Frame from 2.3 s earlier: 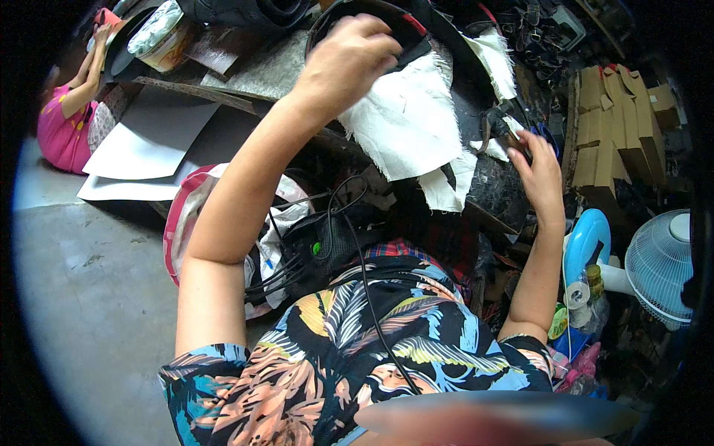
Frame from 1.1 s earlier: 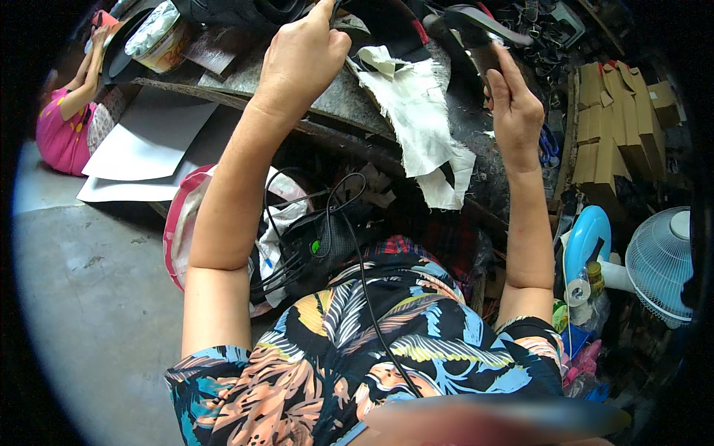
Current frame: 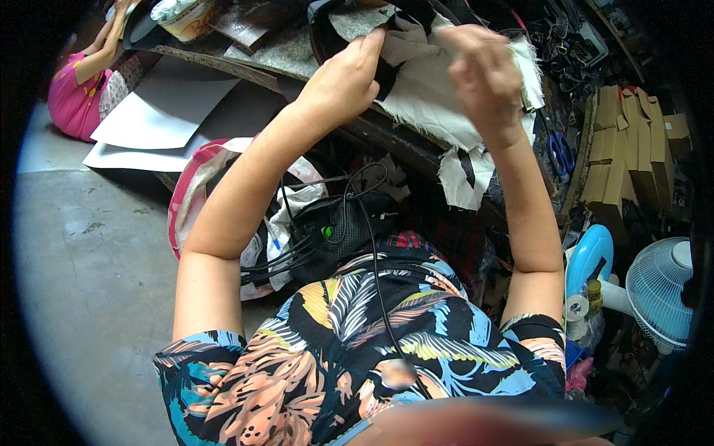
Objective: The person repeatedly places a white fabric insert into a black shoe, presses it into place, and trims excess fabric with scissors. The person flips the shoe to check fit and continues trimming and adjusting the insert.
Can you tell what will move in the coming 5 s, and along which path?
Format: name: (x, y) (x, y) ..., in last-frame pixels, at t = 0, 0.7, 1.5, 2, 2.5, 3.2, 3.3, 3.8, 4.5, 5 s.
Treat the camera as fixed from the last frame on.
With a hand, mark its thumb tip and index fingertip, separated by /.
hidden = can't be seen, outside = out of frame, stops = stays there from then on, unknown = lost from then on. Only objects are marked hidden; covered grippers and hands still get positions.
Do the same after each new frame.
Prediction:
black shoe upper: (348, 36) (402, 33) (400, 39) (396, 41) (392, 44) (384, 47) (383, 46) (379, 44) (394, 56) (388, 61)
white fabric insert: (430, 95) (454, 89) (463, 76) (463, 75) (463, 81) (478, 85) (427, 100) (452, 92) (466, 83) (451, 96)
claw hammer: hidden (521, 156) (521, 156) (521, 156) (521, 156) (521, 156) (521, 156) (546, 130) (574, 98) (473, 58)
left hand: (369, 74)/(380, 29) (410, 83)/(380, 62) (396, 89)/(373, 67) (371, 55)/(364, 51) (361, 58)/(359, 53) (378, 98)/(376, 85) (377, 106)/(376, 92) (400, 121)/(394, 96) (365, 94)/(377, 88) (362, 98)/(370, 97)
right hand: (459, 54)/(438, 24) (547, 92)/(572, 62) (407, 106)/(402, 94) (406, 108)/(396, 99) (397, 109)/(380, 101) (417, 98)/(403, 84) (443, 74)/(436, 57) (517, 104)/(516, 89) (569, 131)/(576, 102) (467, 90)/(466, 61)

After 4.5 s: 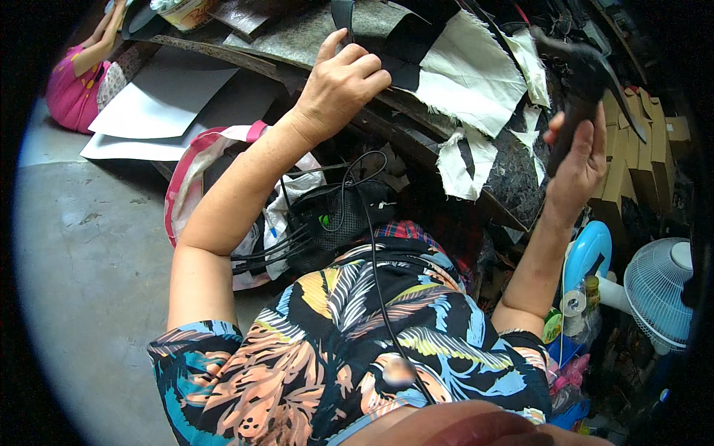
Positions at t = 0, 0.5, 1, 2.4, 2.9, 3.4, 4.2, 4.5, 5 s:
black shoe upper: (398, 47) (392, 51) (401, 45) (398, 37) (400, 37) (398, 70) (393, 121) (380, 99) (361, 95)
white fabric insert: (471, 76) (455, 88) (480, 68) (417, 121) (414, 125) (443, 69) (416, 30) (421, 6) outside
claw hammer: (580, 95) (479, 50) (431, 94) hidden hidden hidden (552, 176) stops
blue-handled scissors: (560, 146) (560, 146) (560, 146) (560, 146) (560, 146) (560, 146) (560, 146) (558, 146) (544, 175)
left hand: (368, 84)/(380, 79) (365, 88)/(373, 87) (362, 85)/(367, 88) (366, 89)/(393, 73) (363, 88)/(391, 74) (365, 39)/(396, 21) (366, 78)/(374, 53) (356, 58)/(367, 34) (327, 46)/(341, 17)
right hand: (574, 127)/(582, 99) (472, 82)/(471, 53) (444, 107)/(445, 82) (443, 78)/(434, 60) (444, 81)/(432, 65) (472, 103)/(475, 46) (549, 157)/(555, 143) (554, 160)/(563, 147) (514, 190)/(498, 172)

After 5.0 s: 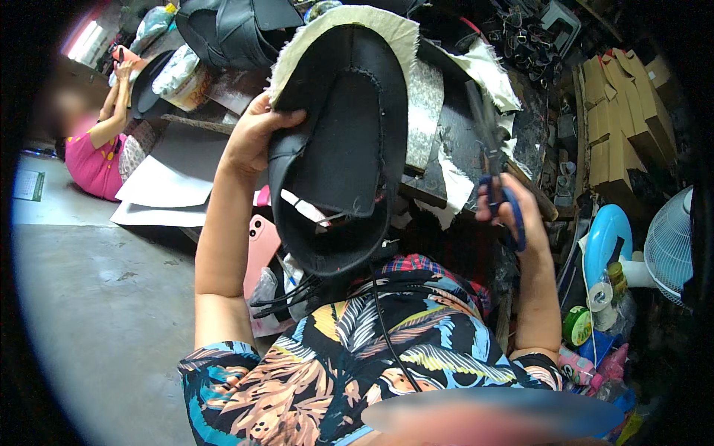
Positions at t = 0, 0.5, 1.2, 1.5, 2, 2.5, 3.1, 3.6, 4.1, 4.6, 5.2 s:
black shoe upper: (338, 151) (350, 161) (349, 165) (348, 176) (337, 186) (331, 185) (347, 154) (356, 158) (357, 164) (360, 166) (362, 181)
white fabric insert: (351, 18) (355, 19) (388, 48) (394, 69) (383, 86) (412, 120) (424, 109) (428, 109) (441, 124) (471, 172) (454, 129)
blue-handled scissors: (495, 178) (448, 176) (454, 170) (455, 174) (461, 178) (474, 183) (487, 168) (480, 164) (481, 182) (478, 177) (468, 174)
left hand: (299, 116)/(307, 86) (305, 132)/(314, 100) (307, 141)/(320, 112) (309, 150)/(325, 122) (312, 155)/(332, 133) (320, 158)/(351, 137) (337, 138)/(364, 115) (346, 128)/(387, 80) (348, 126)/(396, 61) (354, 130)/(408, 65) (364, 146)/(403, 48)
right hand: (495, 201)/(482, 188) (431, 201)/(444, 185) (451, 204)/(457, 185) (472, 206)/(464, 187) (479, 218)/(480, 194) (487, 213)/(502, 190) (500, 197)/(514, 177) (491, 194)/(504, 171) (499, 212)/(503, 189) (483, 208)/(504, 183) (472, 199)/(489, 181)

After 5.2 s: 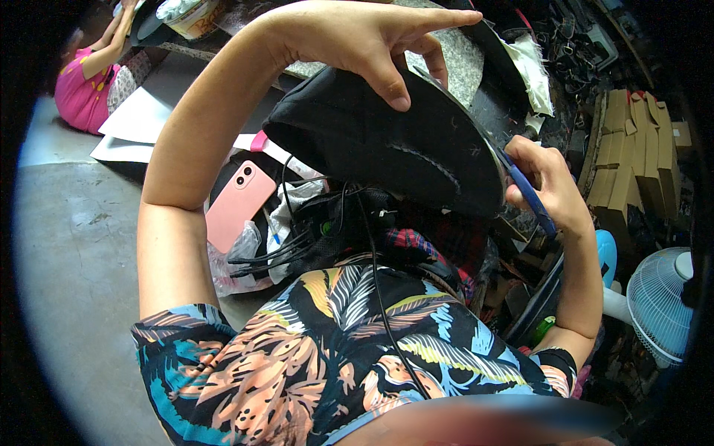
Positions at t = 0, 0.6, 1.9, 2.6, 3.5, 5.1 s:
black shoe upper: (385, 143) (410, 83) (409, 51) (408, 49) (421, 58) outside
white fabric insert: (492, 114) (481, 68) (481, 68) (481, 68) (481, 68) hidden
claw hammer: (556, 196) (556, 196) (440, 89) (433, 91) (514, 66) (505, 124)
blue-handled scissors: (508, 167) (569, 149) (559, 145) stops
left hand: (402, 105)/(463, 16) (380, 43)/(376, 24) (387, 101)/(386, 105) (383, 103)/(384, 104) (385, 80)/(380, 81) outside
right hand: (494, 190)/(512, 177) (565, 147)/(575, 163) (450, 91)/(458, 75) (438, 97)/(446, 83) (508, 88)/(511, 58) (504, 138)/(521, 108)

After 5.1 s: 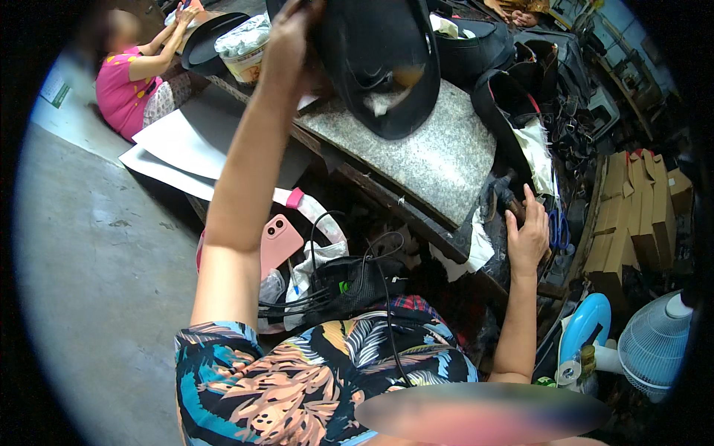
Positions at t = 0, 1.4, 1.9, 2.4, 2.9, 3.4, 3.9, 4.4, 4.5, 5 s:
claw hammer: (511, 201) (545, 226) stops
black shoe upper with red trim: (504, 117) (452, 111) (472, 132) (452, 108) (444, 111) (439, 119) (446, 114) (442, 115) (442, 116) (442, 101)
white fabric insert: (535, 154) (488, 141) (465, 203) (465, 190) (471, 198) (466, 207) (470, 212) (467, 213) (467, 214) (465, 207)
left hand: (316, 9)/(327, 5) (419, 95)/(444, 69) (445, 149)/(463, 133) (444, 149)/(460, 139) (450, 177)/(467, 158) (453, 184)/(474, 175) (446, 184)/(469, 174) (448, 186)/(473, 178) (447, 186)/(472, 177) (465, 154)/(476, 138)
right hand: (509, 213)/(526, 185) (462, 172)/(454, 142) (470, 188)/(481, 153) (494, 168)/(509, 135) (527, 189)/(536, 173) (492, 151)/(505, 144) (490, 150)/(502, 141) (489, 146)/(497, 141) stops

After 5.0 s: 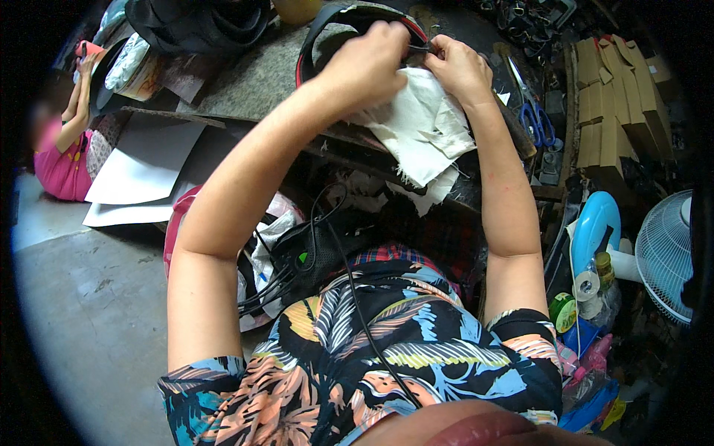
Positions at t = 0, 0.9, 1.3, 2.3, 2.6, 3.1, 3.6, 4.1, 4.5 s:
black shoe upper with red trim: (351, 25) (368, 34) (350, 32) (350, 36) (344, 38) (348, 39) (348, 51) stops
white fabric insert: (422, 128) (410, 122) (411, 126) (399, 133) (397, 137) (401, 143) (390, 154) stops
left hand: (392, 71)/(399, 50) (390, 44)/(392, 33) (385, 55)/(390, 34) (368, 78)/(388, 60) (383, 85)/(396, 57) (406, 107)/(409, 68) (399, 132)/(403, 51) (396, 107)/(392, 79) (400, 84)/(398, 75)
right hand: (421, 57)/(428, 48) (424, 51)/(436, 28) (407, 59)/(392, 40) (433, 59)/(414, 33) (427, 63)/(413, 41) (435, 71)/(432, 48) (423, 131)/(425, 109) (411, 131)/(419, 109) (409, 134)/(420, 118)

